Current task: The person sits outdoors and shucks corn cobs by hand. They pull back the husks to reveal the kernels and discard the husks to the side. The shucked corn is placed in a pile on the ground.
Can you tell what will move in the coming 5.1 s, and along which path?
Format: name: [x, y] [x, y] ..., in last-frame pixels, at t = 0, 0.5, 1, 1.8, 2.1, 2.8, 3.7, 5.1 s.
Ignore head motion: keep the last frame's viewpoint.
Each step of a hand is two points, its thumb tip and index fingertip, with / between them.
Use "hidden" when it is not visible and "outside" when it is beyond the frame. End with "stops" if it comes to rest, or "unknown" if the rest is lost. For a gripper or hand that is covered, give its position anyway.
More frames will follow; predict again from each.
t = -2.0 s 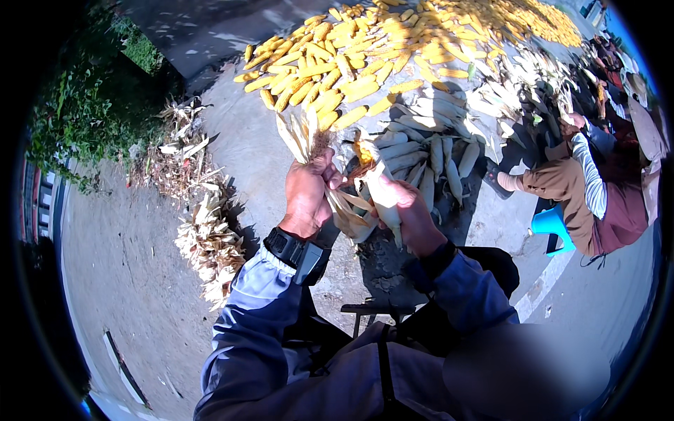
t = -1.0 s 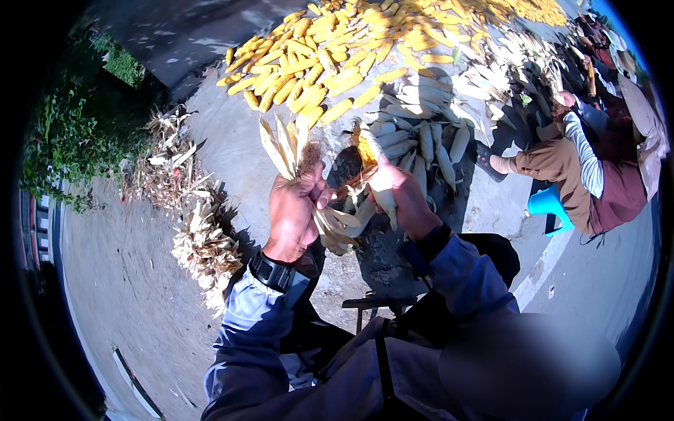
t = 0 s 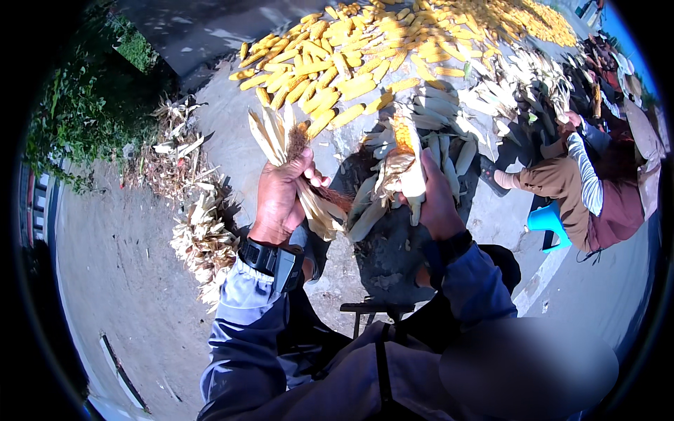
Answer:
corn cob in pale husk: [405, 163] [425, 160] [419, 172] [391, 194] [388, 192] [392, 180] [389, 191] [392, 184]
bunch of dry corn husks: [295, 174] [332, 182] [364, 183] [353, 180] [344, 177] [336, 172] [343, 181] [347, 180]
left hand: [306, 151]/[309, 156] [330, 145]/[341, 170] [385, 182]/[382, 174] [368, 162]/[371, 164] [360, 154]/[363, 157] [350, 151]/[349, 155] [357, 159]/[361, 162] [363, 164]/[363, 150]
right hand: [428, 151]/[404, 163] [449, 149]/[423, 158] [441, 155]/[413, 169] [408, 176]/[383, 194] [411, 176]/[383, 195] [420, 170]/[394, 186] [409, 175]/[384, 190] [414, 167]/[391, 184]

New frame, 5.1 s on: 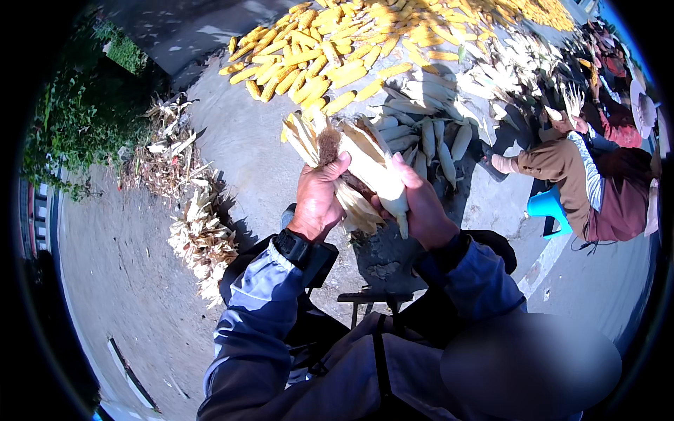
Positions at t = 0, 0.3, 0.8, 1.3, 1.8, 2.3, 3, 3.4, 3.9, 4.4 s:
corn cob in pale husk: [378, 173] [381, 174] [378, 171] [391, 163] [400, 159] [391, 162] [396, 183] [430, 149] [407, 157] [381, 168]
bunch of dry corn husks: [331, 171] [337, 173] [328, 169] [325, 170] [329, 170] [334, 169] [357, 181] [325, 182] [335, 179] [340, 181]
left hand: [346, 154]/[347, 139] [357, 161]/[357, 143] [337, 149]/[344, 149] [327, 145]/[334, 156] [335, 149]/[344, 156] [339, 150]/[350, 162] [369, 164]/[367, 181] [333, 154]/[335, 171] [340, 149]/[348, 165] [343, 154]/[353, 170]
right hand: [401, 154]/[378, 173] [392, 161]/[372, 178] [387, 167]/[374, 169] [402, 157]/[384, 159] [410, 151]/[394, 157] [394, 162]/[385, 165] [399, 159]/[381, 174] [446, 138]/[424, 148] [423, 149]/[405, 157] [392, 177]/[381, 177]

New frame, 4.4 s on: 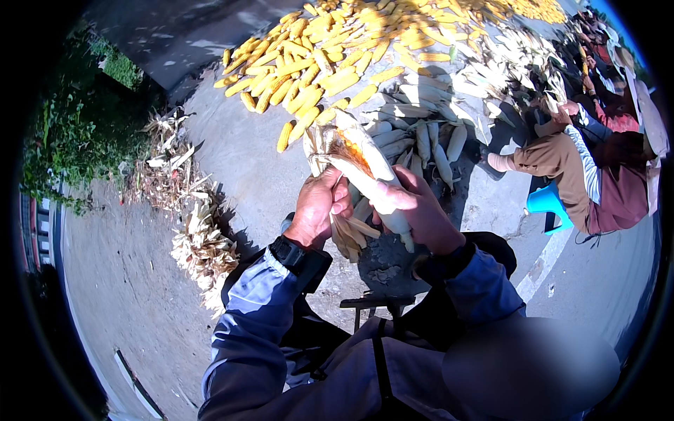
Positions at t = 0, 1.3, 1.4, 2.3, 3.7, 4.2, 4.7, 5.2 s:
corn cob in pale husk: [370, 175] [375, 173] [375, 172] [363, 174] [376, 163] [386, 146] [368, 158] [376, 153]
bunch of dry corn husks: [333, 189] [334, 166] [332, 165] [304, 164] [269, 164] [311, 168] [332, 172] [323, 172]
left hand: [334, 163]/[345, 178] [345, 144]/[351, 142] [340, 142]/[351, 139] [308, 140]/[312, 138] [276, 146]/[274, 129] [325, 150]/[326, 146] [357, 164]/[351, 157] [332, 150]/[342, 147]
right hand: [380, 184]/[371, 183] [377, 197]/[380, 168] [379, 198]/[379, 167] [380, 194]/[377, 162] [390, 183]/[375, 165] [384, 183]/[388, 150] [363, 194]/[378, 154] [367, 184]/[379, 156]

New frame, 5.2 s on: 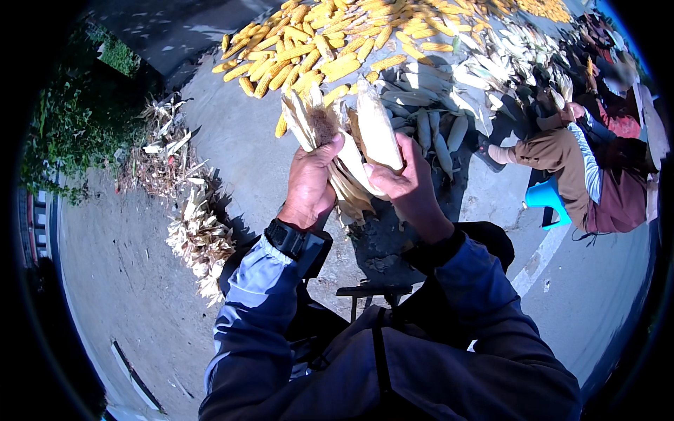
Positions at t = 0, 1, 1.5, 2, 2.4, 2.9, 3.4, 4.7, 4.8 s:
corn cob in pale husk: [379, 137] [394, 160] [416, 137] [384, 157] [379, 153] [359, 156] [357, 169] stops
bunch of dry corn husks: [324, 155] [355, 169] [322, 167] [326, 163] [318, 163] [309, 160] [311, 154] [290, 145] [294, 146]
left hand: [334, 133]/[344, 130] [371, 158]/[372, 171] [330, 150]/[328, 167] [333, 140]/[337, 157] [319, 135]/[329, 147] [313, 132]/[328, 138] [331, 135]/[329, 134] [309, 134]/[300, 126] [318, 138]/[308, 129]
right hand: [369, 168]/[382, 140] [403, 140]/[384, 150] [431, 133]/[408, 136] [389, 163]/[374, 160] [383, 167]/[370, 158] [360, 190]/[361, 163] [356, 208]/[370, 159] [367, 200]/[365, 175] [363, 203]/[364, 176]

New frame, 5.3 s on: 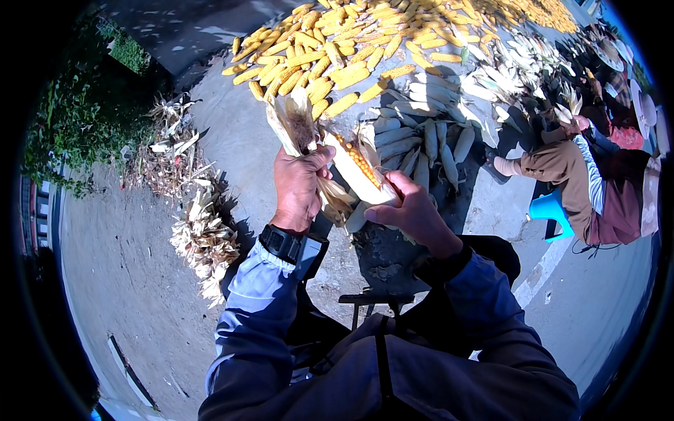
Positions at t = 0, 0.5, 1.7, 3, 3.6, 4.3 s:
corn cob in pale husk: [364, 175] [373, 157] [405, 150] [399, 134] [405, 130] [406, 130]
bunch of dry corn husks: [310, 156] [306, 152] [318, 175] [347, 183] [380, 192] [378, 200]
left hand: [330, 151]/[319, 141] [331, 154]/[323, 144] [339, 185]/[341, 171] [364, 179]/[359, 179] [406, 215]/[403, 179] [400, 212]/[402, 203]
right hand: [367, 217]/[374, 183] [380, 197]/[377, 174] [414, 152]/[396, 157] [397, 158]/[404, 153] [404, 150]/[408, 149] [401, 147]/[408, 147]

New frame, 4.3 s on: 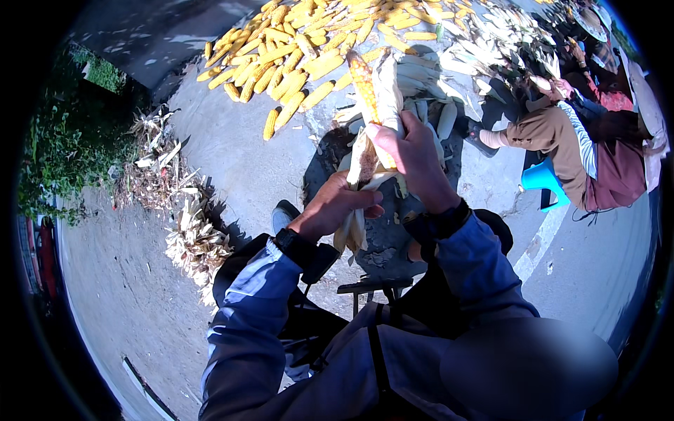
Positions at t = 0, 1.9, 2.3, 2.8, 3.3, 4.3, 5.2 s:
corn cob in pale husk: [377, 111] [401, 121] [362, 161] [360, 155] [367, 144] [352, 158] [342, 164]
bunch of dry corn husks: [357, 185] [304, 170] [304, 157] [296, 155] [298, 154] [314, 157] [290, 149]
left hand: [381, 195]/[383, 185] [324, 153]/[321, 159] [320, 140]/[315, 140] [304, 131]/[303, 135] [304, 129]/[305, 136] [323, 136]/[329, 127] [303, 138]/[308, 139]
right hand: [372, 128]/[382, 128] [407, 117]/[388, 120] [365, 163]/[352, 164] [361, 167]/[348, 158] [363, 165]/[374, 129] [357, 173]/[367, 133] [347, 174]/[327, 165]

